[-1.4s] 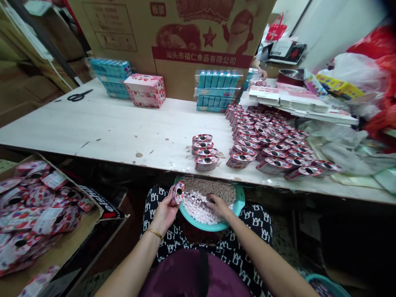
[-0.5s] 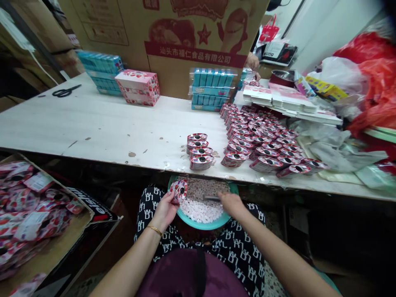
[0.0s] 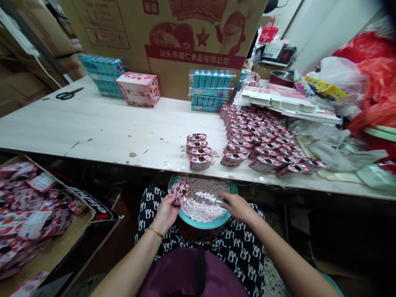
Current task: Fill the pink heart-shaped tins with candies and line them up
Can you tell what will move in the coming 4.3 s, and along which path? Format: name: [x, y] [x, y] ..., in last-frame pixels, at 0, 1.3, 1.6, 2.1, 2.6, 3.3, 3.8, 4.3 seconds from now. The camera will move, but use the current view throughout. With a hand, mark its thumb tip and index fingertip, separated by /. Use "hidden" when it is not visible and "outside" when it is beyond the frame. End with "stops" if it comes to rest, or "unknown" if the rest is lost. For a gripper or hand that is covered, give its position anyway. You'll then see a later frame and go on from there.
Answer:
metal scoop: [209, 198] [192, 171] [211, 169] [218, 174] [224, 159] [205, 125] [197, 116] [222, 91]
pink candy tin: [180, 192] [199, 174] [202, 169] [197, 164] [190, 157] [205, 158] [208, 140] hidden
pink candy tin: [200, 162] [200, 162] [200, 162] [208, 158] [204, 154] [200, 148] [204, 130] [214, 108]
pink candy tin: [200, 152] [200, 152] [200, 152] [208, 145] [205, 140] [203, 137] [204, 123] [220, 104]
pink candy tin: [197, 144] [197, 144] [197, 144] [204, 136] [204, 131] [200, 131] [203, 119] [217, 101]
pink candy tin: [196, 137] [196, 137] [196, 137] [196, 137] [196, 137] [197, 132] [204, 121] [215, 106]
left hand: [176, 194]/[176, 192] [187, 179]/[178, 165] [204, 165]/[195, 144] [210, 158]/[211, 138] [205, 155]/[197, 130] [208, 163]/[192, 140] [207, 139]/[201, 120] unknown
right hand: [222, 204]/[216, 198] [211, 172]/[201, 163] [219, 175]/[214, 163] [227, 181]/[221, 170] [230, 167]/[226, 156] [210, 138]/[205, 131] [204, 121]/[201, 118] [225, 101]/[222, 95]

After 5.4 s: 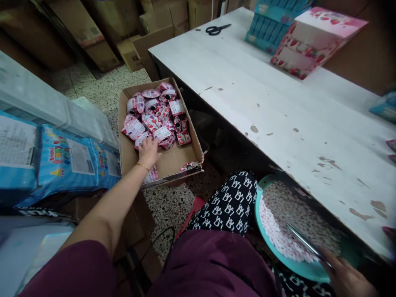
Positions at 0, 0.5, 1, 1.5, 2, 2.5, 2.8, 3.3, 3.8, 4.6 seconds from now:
metal scoop: hidden [279, 222] [297, 231] [327, 246] [355, 251] [341, 251] [334, 252] [301, 222] [336, 241] [346, 259]
pink candy tin: hidden [142, 135] [240, 185] [280, 209] [280, 207] [270, 195] [270, 193] [265, 194] [276, 207] [278, 202]
left hand: [163, 155]/[159, 141] [149, 142]/[143, 133] [250, 194]/[246, 178] [293, 224]/[309, 220] [290, 219]/[303, 215] [294, 212]/[291, 198] [291, 209]/[288, 196] [282, 208]/[285, 198] [287, 219]/[303, 215] [287, 214]/[308, 213]

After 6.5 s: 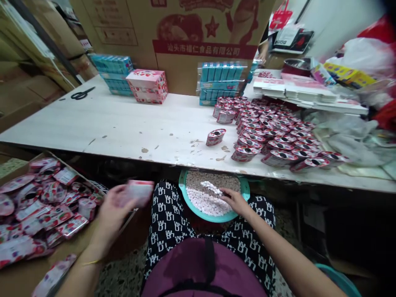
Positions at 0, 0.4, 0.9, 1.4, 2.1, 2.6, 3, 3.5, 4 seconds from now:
metal scoop: [212, 189] [221, 192] [228, 191] [221, 188] [210, 189] [216, 185] [218, 177] [215, 176] [192, 175]
pink candy tin: hidden [203, 190] [202, 188] [204, 191] [187, 186] [199, 186] [196, 185] [198, 185] [198, 188]
right hand: [223, 198]/[219, 191] [235, 199]/[229, 192] [242, 199]/[235, 191] [231, 190]/[229, 193] [219, 195]/[216, 189] [229, 188]/[226, 187] [232, 183]/[227, 180] [226, 185]/[222, 178] [209, 183]/[200, 173]

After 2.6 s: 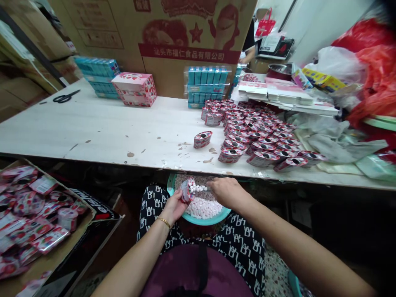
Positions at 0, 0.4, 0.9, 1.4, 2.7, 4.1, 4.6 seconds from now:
metal scoop: [200, 188] [202, 180] [200, 179] [176, 179] [188, 197] [204, 190] [212, 189]
pink candy tin: [187, 190] [184, 188] [186, 188] [186, 191] [203, 148] stops
pink candy tin: hidden hidden hidden hidden outside [189, 190] [182, 188]
left hand: [184, 190]/[184, 186] [182, 192]/[186, 189] [183, 190]/[185, 188] [182, 189]/[184, 188] [18, 278]/[10, 287] [184, 188]/[186, 185] [178, 188]/[179, 186]
right hand: [213, 190]/[211, 190] [215, 186]/[211, 182] [210, 188]/[207, 181] [193, 186]/[184, 176] [202, 201]/[199, 197] [215, 194]/[211, 190] [222, 192]/[218, 191]

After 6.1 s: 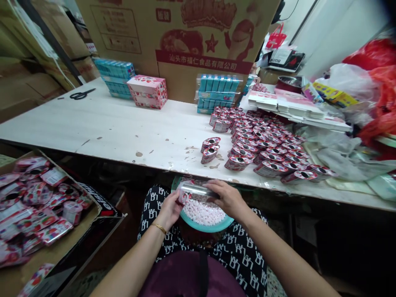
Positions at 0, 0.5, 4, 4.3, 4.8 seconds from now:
metal scoop: [197, 191] [208, 157] [202, 200] [199, 197] [211, 195]
pink candy tin: [184, 196] [208, 165] hidden hidden hidden
pink candy tin: hidden hidden [106, 216] [170, 196] [197, 194]
left hand: [183, 192]/[182, 190] [206, 177]/[192, 157] [98, 216]/[100, 205] [175, 200]/[170, 184] [198, 200]/[203, 190]
right hand: [209, 199]/[204, 188] [218, 166]/[213, 156] [204, 204]/[201, 200] [210, 205]/[206, 200] [224, 201]/[220, 197]

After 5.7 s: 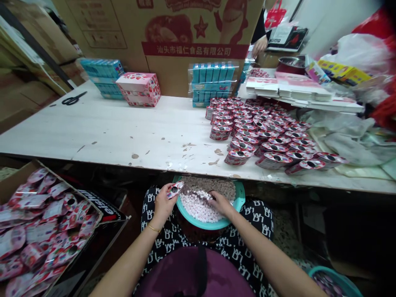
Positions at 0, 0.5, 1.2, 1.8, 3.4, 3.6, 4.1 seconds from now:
metal scoop: [203, 196] [206, 196] [217, 203] [220, 204] [201, 197] [202, 195] [217, 190]
pink candy tin: [175, 190] [192, 196] [183, 192] [178, 181] hidden hidden hidden
pink candy tin: hidden hidden hidden hidden [53, 247] [123, 217] [195, 192]
left hand: [176, 194]/[175, 185] [192, 202]/[197, 190] [178, 198]/[184, 189] [180, 185]/[181, 174] [64, 246]/[52, 243] [121, 224]/[117, 211] [195, 191]/[192, 186]
right hand: [210, 200]/[207, 194] [220, 202]/[216, 197] [228, 209]/[223, 203] [229, 210]/[225, 205] [206, 202]/[205, 198] [212, 203]/[209, 197] [231, 200]/[226, 193]

